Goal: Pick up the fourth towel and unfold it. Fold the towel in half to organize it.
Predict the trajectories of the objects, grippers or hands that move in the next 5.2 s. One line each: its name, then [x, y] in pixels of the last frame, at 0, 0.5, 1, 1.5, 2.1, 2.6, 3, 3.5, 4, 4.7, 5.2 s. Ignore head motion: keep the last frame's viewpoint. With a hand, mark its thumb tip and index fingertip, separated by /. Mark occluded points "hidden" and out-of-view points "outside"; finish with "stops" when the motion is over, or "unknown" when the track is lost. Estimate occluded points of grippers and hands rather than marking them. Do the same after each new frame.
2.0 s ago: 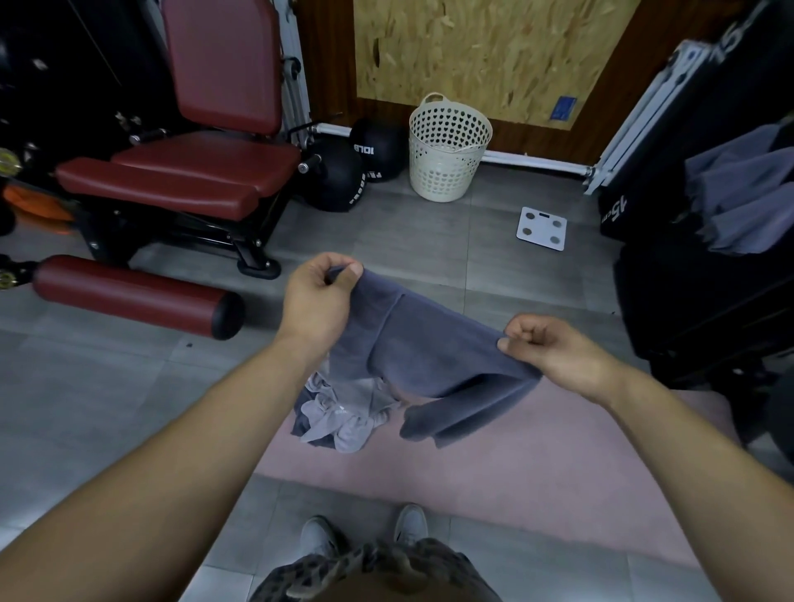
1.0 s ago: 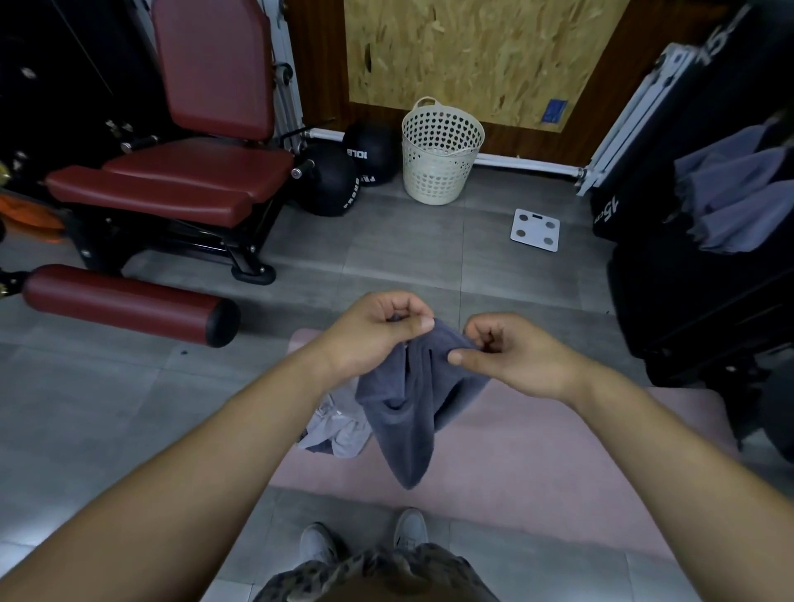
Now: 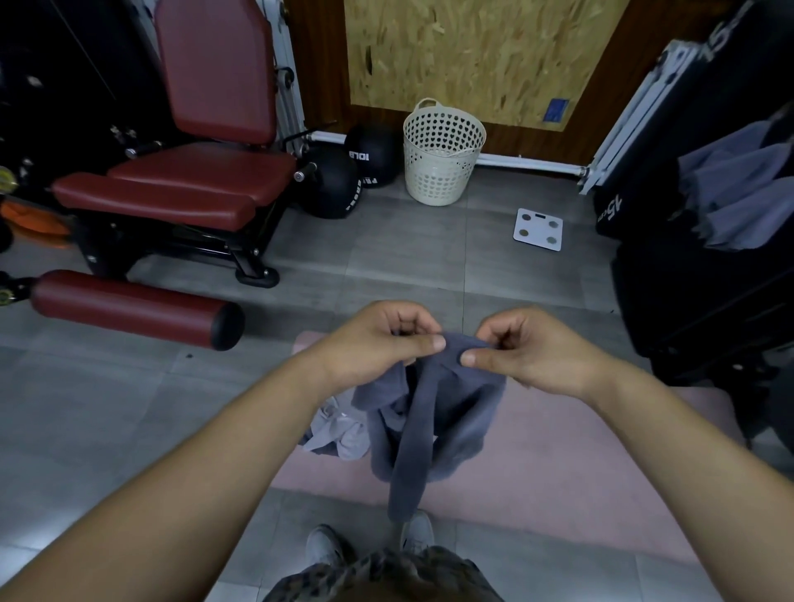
dark gray towel: [431, 403] [424, 353] [433, 387] [450, 381] [459, 403] [484, 389] [464, 389] [431, 408] [435, 396] [443, 415] [439, 384]
left hand: [439, 343]/[440, 344] [371, 316]/[375, 315] [424, 318]/[428, 314] [447, 358]/[461, 309] [456, 335]/[452, 335] [465, 358]/[476, 302] [447, 330]/[442, 320] [442, 344]/[446, 331] [432, 345]/[437, 338] [450, 357]/[456, 336] [445, 324]/[457, 321]
right hand: [462, 356]/[495, 367] [491, 324]/[505, 348] [471, 362]/[512, 360] [466, 329]/[485, 356] [488, 348]/[500, 369] [476, 339]/[485, 359] [513, 339]/[511, 340] [484, 382]/[473, 352] [460, 359]/[456, 367] [452, 348]/[452, 343] [456, 344]/[467, 328]

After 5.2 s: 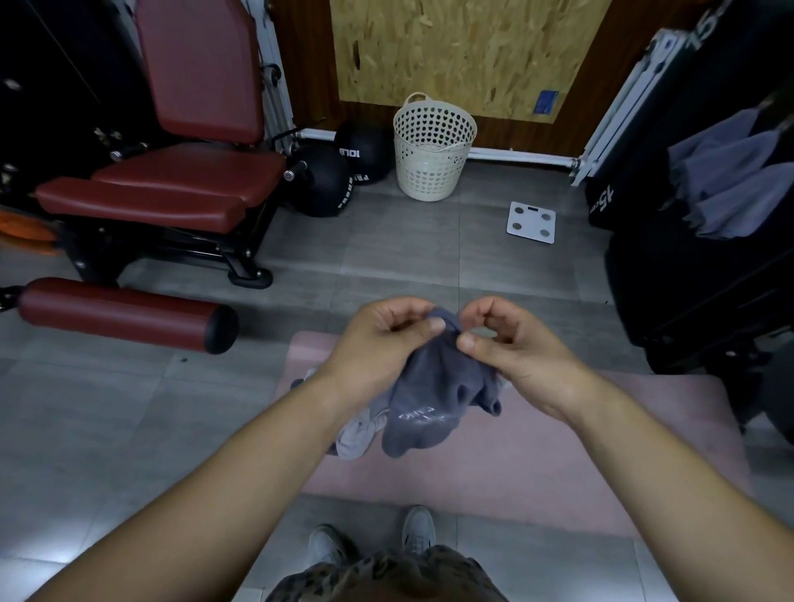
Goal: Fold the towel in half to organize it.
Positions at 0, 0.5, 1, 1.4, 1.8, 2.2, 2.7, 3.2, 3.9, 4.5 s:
dark gray towel: [434, 385] [400, 366] [400, 367] [403, 379] [398, 373] [406, 356] [410, 367] [416, 373] [418, 417] [397, 387]
left hand: [439, 324]/[450, 321] [321, 232]/[330, 231] [269, 280]/[276, 281] [262, 302]/[259, 303] [229, 305]/[235, 304] [238, 302]/[235, 313] [243, 318]/[243, 321] [258, 326]/[255, 329] [420, 358]/[427, 349] [393, 314]/[399, 316]
right hand: [450, 345]/[461, 328] [485, 437]/[498, 436] [550, 393]/[552, 397] [554, 399]/[565, 403] [537, 364]/[546, 368] [547, 319]/[560, 318] [558, 319]/[573, 326] [564, 330]/[574, 336] [434, 344]/[423, 355] [467, 344]/[456, 327]

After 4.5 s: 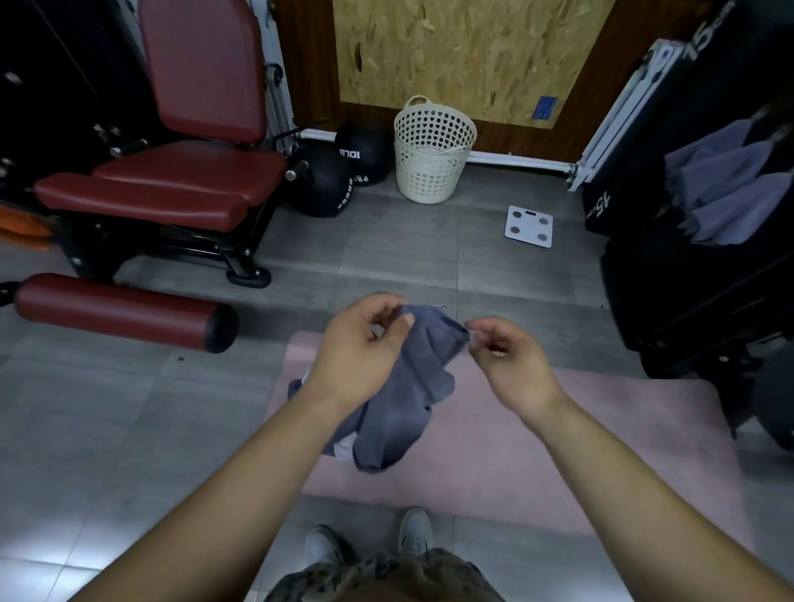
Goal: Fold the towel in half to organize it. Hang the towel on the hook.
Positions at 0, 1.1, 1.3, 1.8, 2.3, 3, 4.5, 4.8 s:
dark gray towel: [407, 387] [409, 337] [425, 342] [450, 360] [401, 346] [393, 355] [359, 345] [382, 358]
left hand: [405, 315]/[411, 317] [349, 296]/[346, 247] [368, 327]/[354, 273] [385, 330]/[393, 311] [292, 250]/[374, 259] [345, 303]/[376, 316] [323, 302]/[347, 300] [335, 320]/[373, 307]
right hand: [475, 346]/[465, 329] [492, 321]/[513, 309] [496, 303]/[501, 285] [526, 251]/[500, 271] [476, 334]/[452, 331] [492, 314]/[489, 297] [428, 379]/[435, 385] [463, 296]/[457, 310]

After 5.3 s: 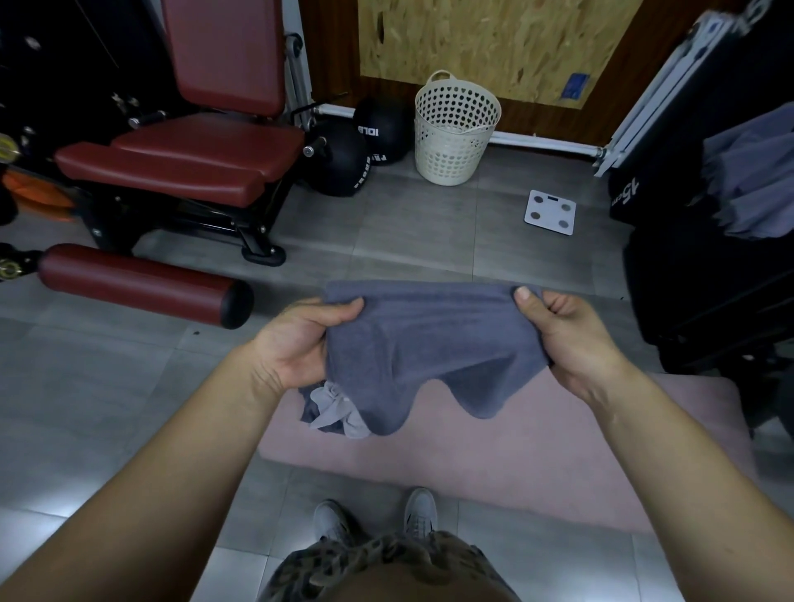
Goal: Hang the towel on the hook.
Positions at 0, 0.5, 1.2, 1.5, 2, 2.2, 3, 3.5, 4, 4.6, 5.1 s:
dark gray towel: [428, 341] [452, 317] [447, 329] [455, 327] [445, 338] [449, 355] [586, 385] [667, 337] [716, 213] [755, 236] [789, 258]
left hand: [365, 307]/[391, 307] [360, 269]/[376, 276] [383, 303]/[351, 251] [393, 321]/[386, 276] [368, 305]/[370, 297] [369, 318]/[366, 316] [597, 350]/[602, 350] [738, 277]/[723, 272] outside outside outside
right hand: [516, 291]/[497, 305] [534, 288]/[526, 299] [529, 306]/[531, 302] [512, 333]/[526, 294] [512, 329]/[522, 331] [519, 324]/[516, 324] [669, 340]/[670, 330] outside outside outside outside

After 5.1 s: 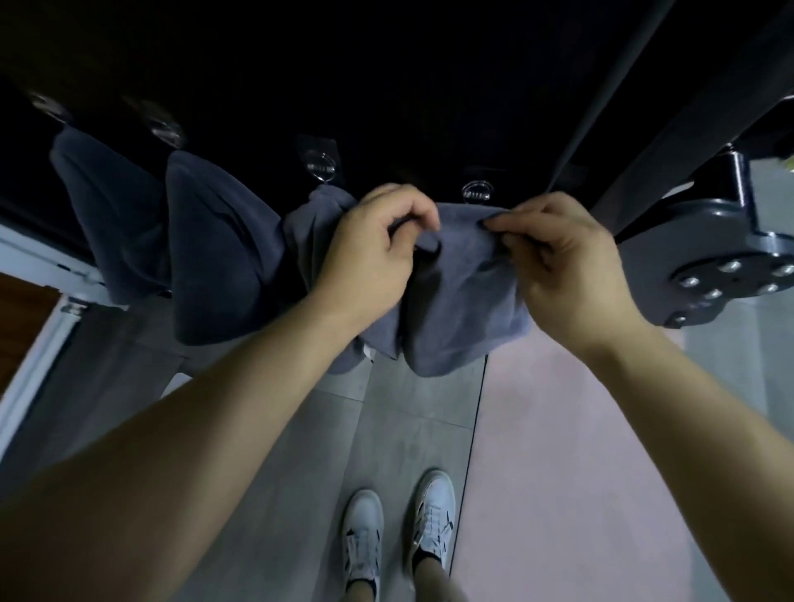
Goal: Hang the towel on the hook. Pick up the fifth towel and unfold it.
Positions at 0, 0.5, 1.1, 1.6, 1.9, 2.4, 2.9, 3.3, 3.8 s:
dark gray towel: [462, 285] [456, 286] [460, 303] [468, 308] [455, 304] [457, 298] stops
left hand: [410, 226]/[432, 226] [418, 247]/[443, 215] [451, 259]/[449, 216] [451, 257]/[457, 241] [459, 267]/[447, 241] [521, 465]/[520, 407] outside outside outside
right hand: [518, 234]/[493, 223] [500, 252]/[486, 226] [475, 281]/[482, 223] [485, 272]/[478, 232] [481, 293]/[486, 244] [552, 570]/[578, 525] outside outside outside

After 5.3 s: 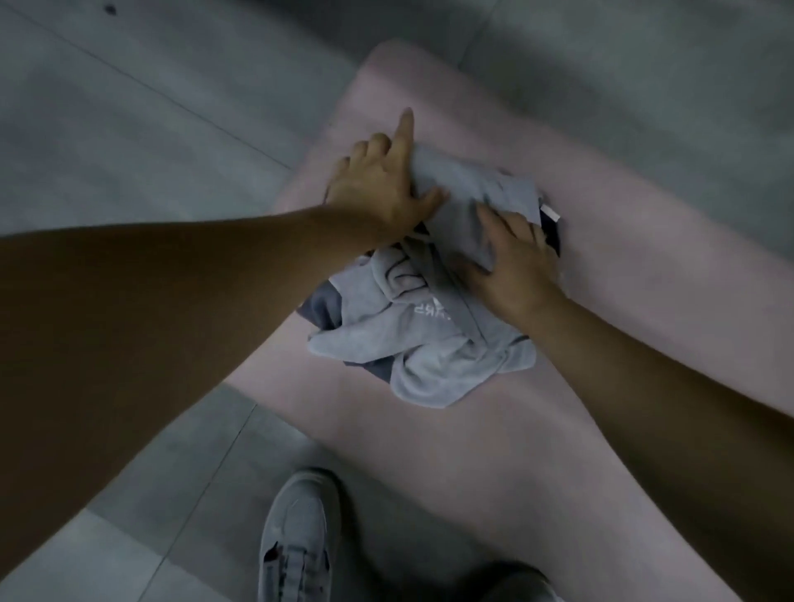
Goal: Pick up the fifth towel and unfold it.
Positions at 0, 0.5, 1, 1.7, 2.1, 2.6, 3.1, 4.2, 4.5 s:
light gray towel: [465, 217] [578, 223] hidden hidden hidden hidden hidden hidden hidden
left hand: [443, 188]/[406, 116] [649, 56]/[530, 131] unknown
right hand: [452, 258]/[478, 206] [787, 208]/[773, 193] unknown

